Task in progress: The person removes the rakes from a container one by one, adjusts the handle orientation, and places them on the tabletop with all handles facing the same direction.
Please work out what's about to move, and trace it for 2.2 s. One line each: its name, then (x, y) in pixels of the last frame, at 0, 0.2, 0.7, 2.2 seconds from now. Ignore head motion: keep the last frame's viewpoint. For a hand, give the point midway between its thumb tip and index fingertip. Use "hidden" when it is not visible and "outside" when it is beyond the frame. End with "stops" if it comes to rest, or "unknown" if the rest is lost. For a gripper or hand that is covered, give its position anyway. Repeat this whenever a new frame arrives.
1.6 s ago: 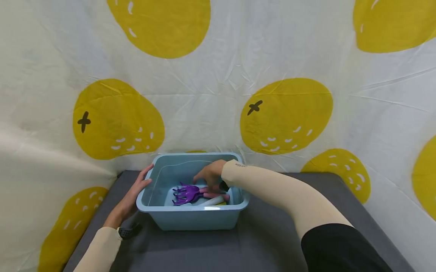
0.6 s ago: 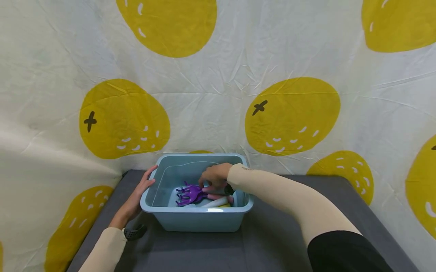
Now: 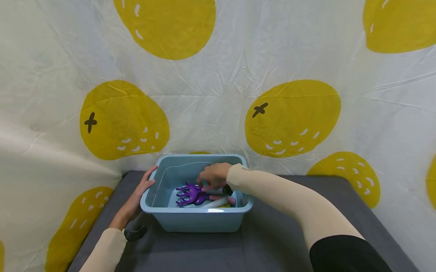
purple rake with pink handle: (204, 190) (202, 190) (201, 194) (244, 156)
right hand: (207, 192) (205, 193) (204, 197) (256, 162)

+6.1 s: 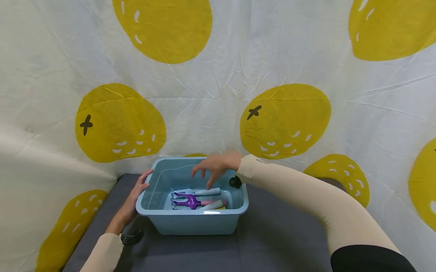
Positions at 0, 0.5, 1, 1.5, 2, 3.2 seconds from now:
light blue rake with pale handle: (203, 209) (203, 209) (203, 209) (203, 209) (203, 208) (220, 166)
right hand: (203, 185) (200, 207) (205, 212) (204, 214) (206, 212) (231, 170)

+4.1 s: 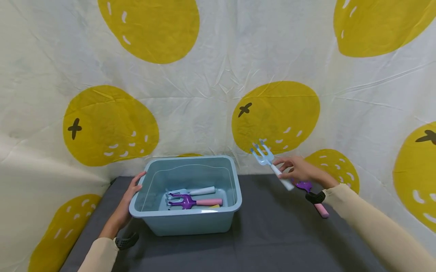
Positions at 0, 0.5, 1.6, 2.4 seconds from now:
light blue rake with pale handle: (272, 165) (287, 185) (292, 193) (292, 194)
right hand: (281, 172) (295, 192) (301, 199) (279, 166)

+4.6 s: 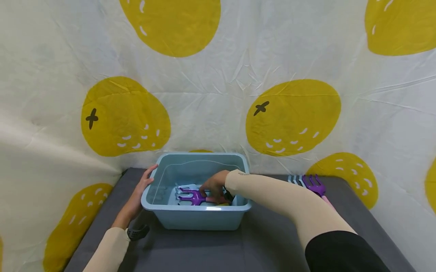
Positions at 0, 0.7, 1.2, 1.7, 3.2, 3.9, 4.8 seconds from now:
purple rake with pink handle: (206, 199) (206, 201) (201, 186) (219, 162) (282, 186) (292, 200) (294, 203)
right hand: (213, 202) (215, 203) (210, 188) (228, 166) (287, 191) (296, 205) (296, 197)

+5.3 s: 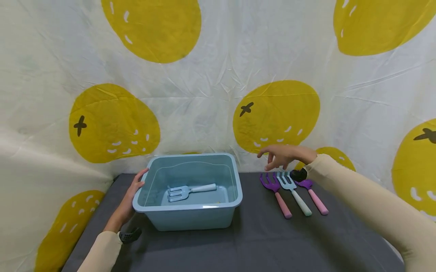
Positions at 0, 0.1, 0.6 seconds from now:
right hand: (266, 165) (262, 162) (227, 157)

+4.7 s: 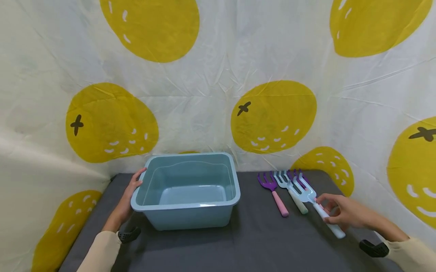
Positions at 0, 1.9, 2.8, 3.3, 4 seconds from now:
light blue rake with pale handle: (316, 205) (340, 240) stops
right hand: (324, 213) (347, 240) (272, 159) (235, 152) (195, 177)

